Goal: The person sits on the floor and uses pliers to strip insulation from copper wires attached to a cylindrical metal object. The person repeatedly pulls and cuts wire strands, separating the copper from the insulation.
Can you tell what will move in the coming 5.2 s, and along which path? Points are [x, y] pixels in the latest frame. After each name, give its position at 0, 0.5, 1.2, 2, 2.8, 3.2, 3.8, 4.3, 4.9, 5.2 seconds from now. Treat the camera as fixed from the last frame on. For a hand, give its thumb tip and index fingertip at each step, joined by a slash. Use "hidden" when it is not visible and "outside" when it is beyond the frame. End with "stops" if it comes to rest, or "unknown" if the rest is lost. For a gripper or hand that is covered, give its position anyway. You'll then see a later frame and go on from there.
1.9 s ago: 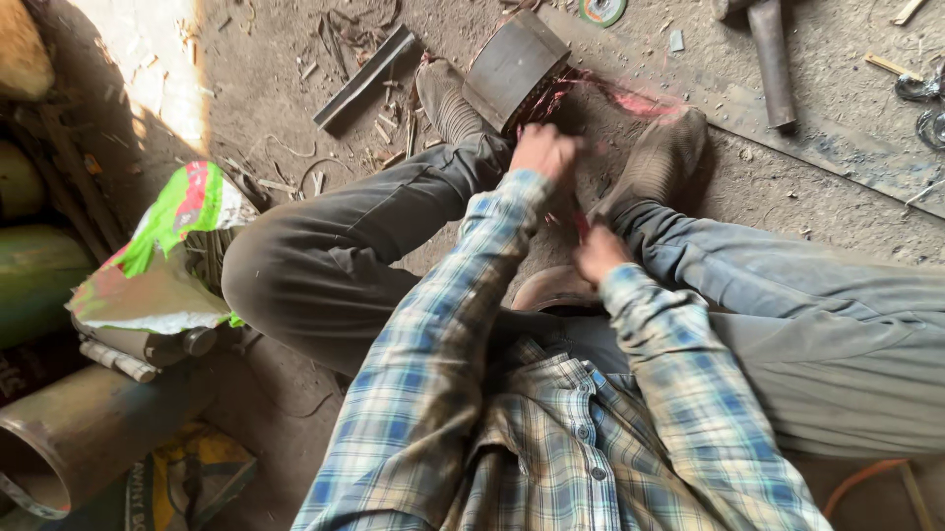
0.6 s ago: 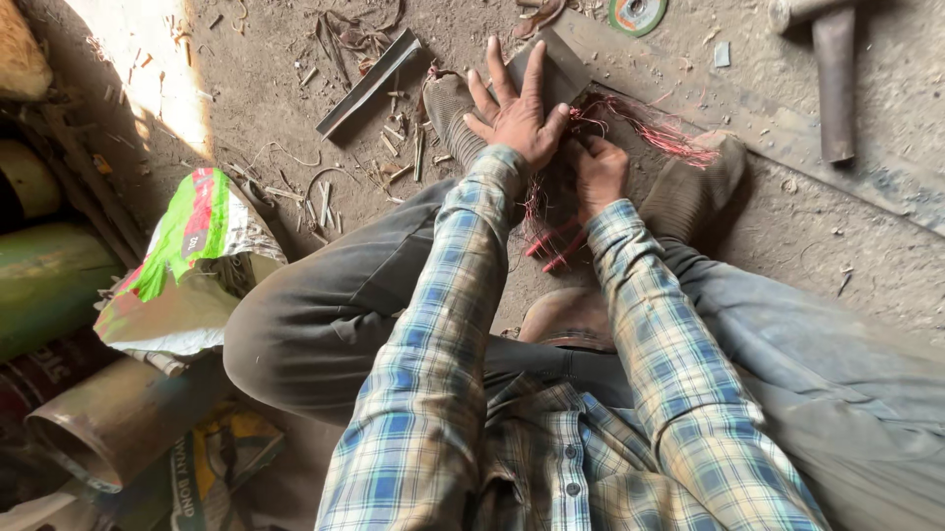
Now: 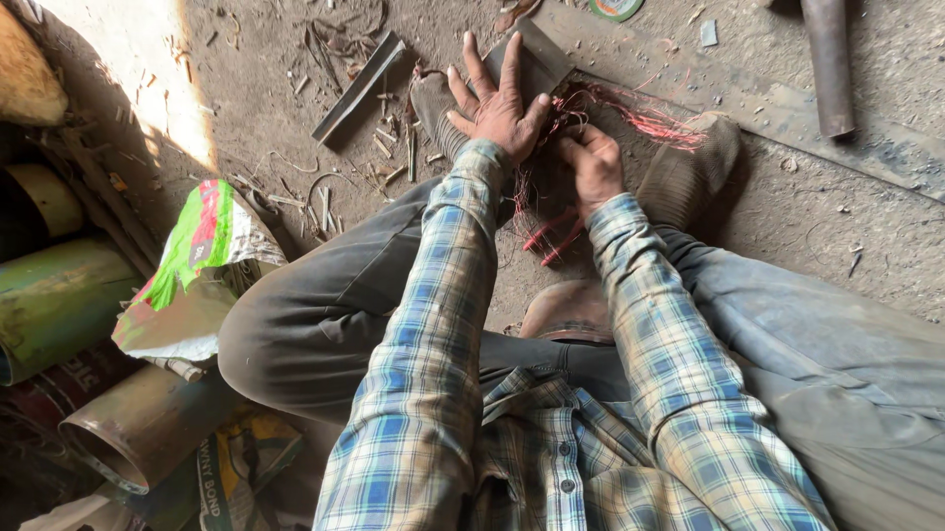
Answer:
red-handled pliers: [564, 227] [564, 227] [564, 227] [564, 227] [570, 227] [570, 224] [579, 230] [578, 215] [582, 192] [583, 185]
cylindrical metal stator with copper wires: [526, 68] [526, 68] [525, 71] [531, 72] [513, 82] [513, 82] [513, 82] [514, 82] [531, 74] [529, 75]
left hand: [551, 103]/[519, 34] [558, 96]/[521, 32] [567, 91]/[524, 28] [551, 115]/[528, 38] [539, 142]/[528, 143] [535, 146]/[529, 149] [537, 154]/[532, 153] [517, 115]/[482, 68] [543, 113]/[500, 52] [545, 114]/[502, 54]
right hand: [553, 125]/[544, 116] [551, 132]/[546, 144] [601, 199]/[591, 157] [564, 120]/[564, 113] [563, 218]/[591, 223] [562, 218]/[599, 207] [566, 241]/[557, 222] [573, 248]/[570, 225] [590, 222]/[589, 210] [595, 214]/[591, 202]

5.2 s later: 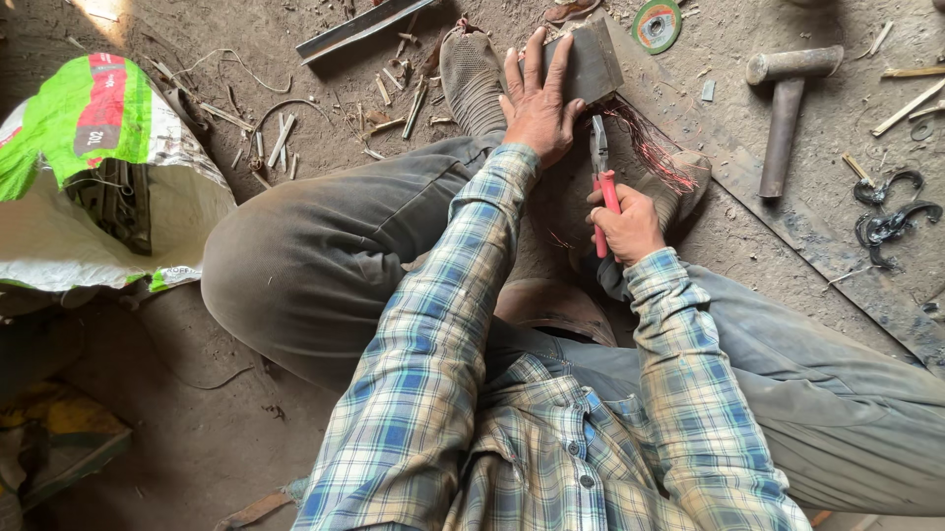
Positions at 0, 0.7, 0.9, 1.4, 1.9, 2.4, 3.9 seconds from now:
red-handled pliers: [604, 180] [603, 188] [595, 216] [568, 238] [605, 266] [646, 229] [591, 250]
left hand: [580, 107]/[571, 33] [619, 52]/outside [616, 58]/[609, 10] [594, 143]/[573, 142] [566, 183]/[567, 187] [578, 137]/[572, 131] [576, 133]/[584, 121]
right hand: [597, 212]/[592, 201] [576, 208]/[584, 201] [565, 233]/[571, 223] [557, 255]/[567, 239] [602, 287]/[606, 287] [635, 254]/[640, 247] [592, 278]/[590, 264]

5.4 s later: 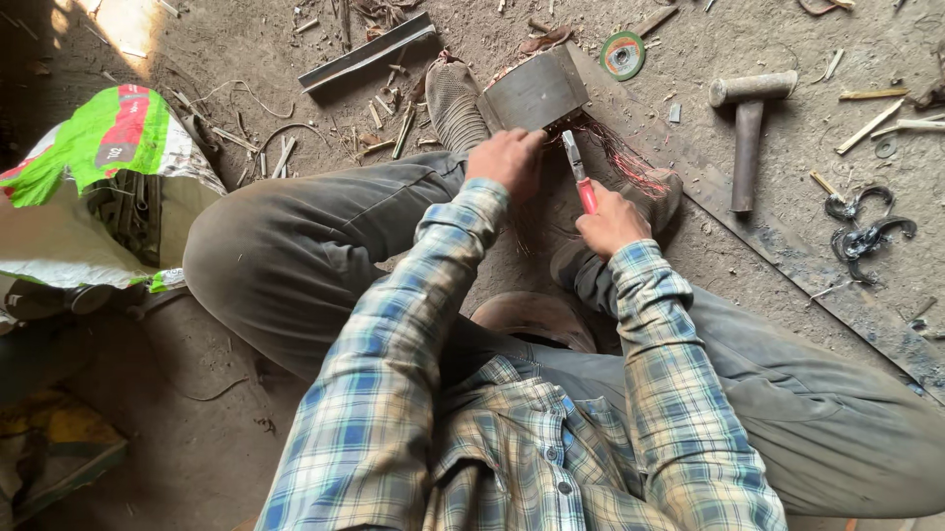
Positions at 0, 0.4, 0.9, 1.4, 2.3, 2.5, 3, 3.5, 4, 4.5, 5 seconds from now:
red-handled pliers: [583, 187] [578, 182] [574, 205] [546, 239] [582, 188] [576, 184] [558, 226] [577, 264] [588, 201] [584, 185] [584, 185]
left hand: [537, 159]/[543, 134] [547, 177]/[549, 144] [575, 115]/[570, 65] [554, 159]/[541, 160] [516, 133]/[527, 112] [529, 141]/[539, 123] [538, 140]/[544, 126] [538, 219]/[541, 203] [529, 120]/[535, 72] [545, 127]/[541, 57] [548, 127]/[542, 58]
right hand: [587, 220]/[585, 187] [581, 212]/[581, 184] [571, 235]/[569, 215] [543, 260]/[555, 246] [588, 221]/[584, 201] [583, 216]/[580, 185] [563, 247]/[572, 224] [576, 289]/[574, 277] [590, 235]/[593, 204] [585, 218]/[594, 179] [585, 216]/[596, 171]

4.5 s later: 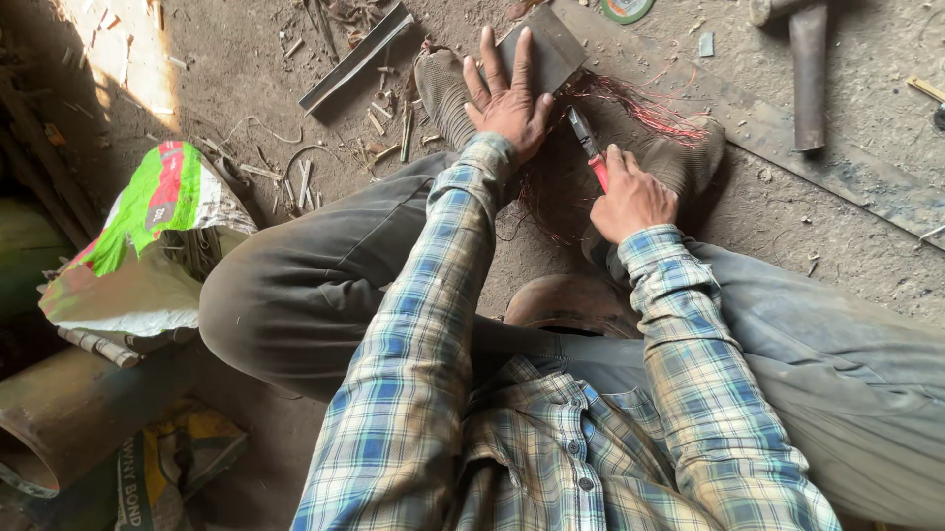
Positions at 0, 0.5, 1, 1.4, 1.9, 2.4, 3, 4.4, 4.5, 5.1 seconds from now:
red-handled pliers: [596, 162] [599, 162] [593, 207] [573, 227] [615, 233] [566, 227] stops
left hand: [550, 99]/[528, 24] [553, 98]/[530, 25] [567, 83]/[552, 18] [571, 150]/[556, 145] [565, 188]/[594, 158] [549, 87]/[538, 18] [542, 99]/[532, 30] [548, 89]/[536, 29] [547, 119]/[558, 67] [559, 186]/[566, 169]
right hand: [609, 194]/[614, 147] [610, 190]/[617, 136] [598, 230]/[614, 208] [583, 248]/[597, 230] [617, 258]/[630, 250] [587, 138]/[586, 130] [567, 89]/[558, 78] [541, 188]/[543, 181] [554, 201]/[549, 185] [579, 98]/[592, 95]

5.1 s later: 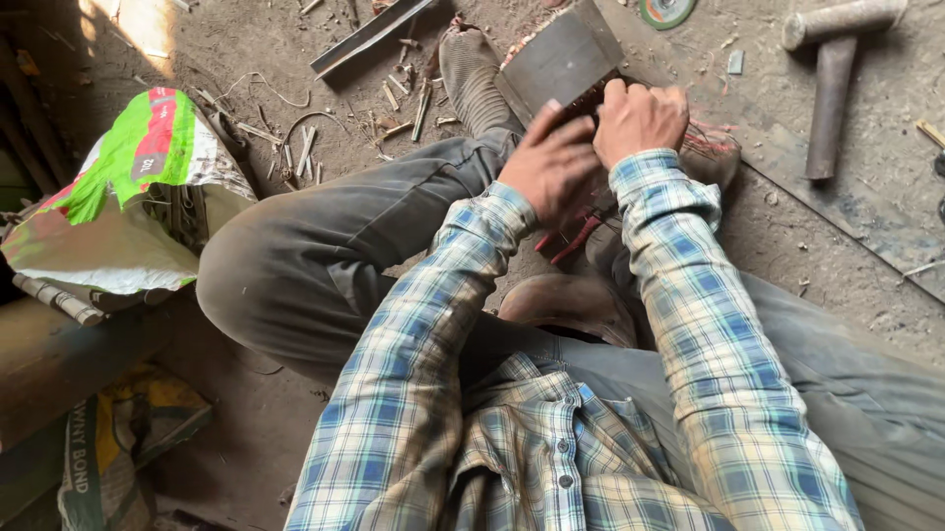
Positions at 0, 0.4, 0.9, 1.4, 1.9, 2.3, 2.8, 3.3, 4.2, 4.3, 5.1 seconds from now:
cylindrical metal stator with copper wires: [560, 60] [570, 52] [565, 53] [553, 71] [571, 51] [578, 41] stops
left hand: [574, 185]/[582, 169] [589, 90]/[575, 13] [585, 89]/[566, 13] [618, 99]/[637, 97] outside/[543, 22] [557, 11]/[544, 21] [556, 11]/[543, 21] [561, 15]/[548, 16] [558, 13]/[545, 19] stops
right hand: [606, 98]/[619, 98] [607, 99]/[614, 99] [718, 185]/[718, 183] [634, 162]/[633, 162] [598, 107]/[601, 98] [597, 78]/[591, 93] [606, 96]/[609, 92] [604, 96]/[609, 90] [602, 110]/[614, 107] [604, 120]/[619, 119] [584, 195]/[574, 176]

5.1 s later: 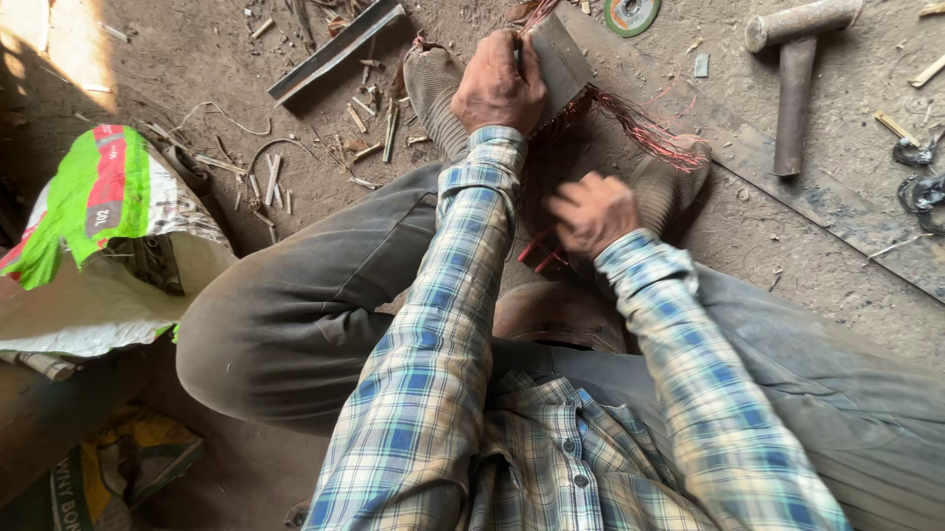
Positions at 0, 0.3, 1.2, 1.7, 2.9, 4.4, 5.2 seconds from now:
red-handled pliers: [549, 249] [549, 249] [549, 249] [549, 249] [549, 249] [676, 210] [603, 169]
cylindrical metal stator with copper wires: [545, 68] [545, 66] [545, 65] [544, 67] [541, 71] [526, 81] [526, 81]
left hand: [521, 34]/[511, 46] [523, 34]/[513, 42] [527, 37]/[515, 39] [522, 35]/[511, 41] [520, 35]/[508, 27] [648, 203]/[665, 186] outside
right hand: [564, 212]/[553, 195] [603, 110]/[601, 103] [571, 123]/[587, 117] [577, 183]/[579, 179] [609, 205]/[609, 190] [671, 267]/[665, 246] [611, 222]/[613, 208]

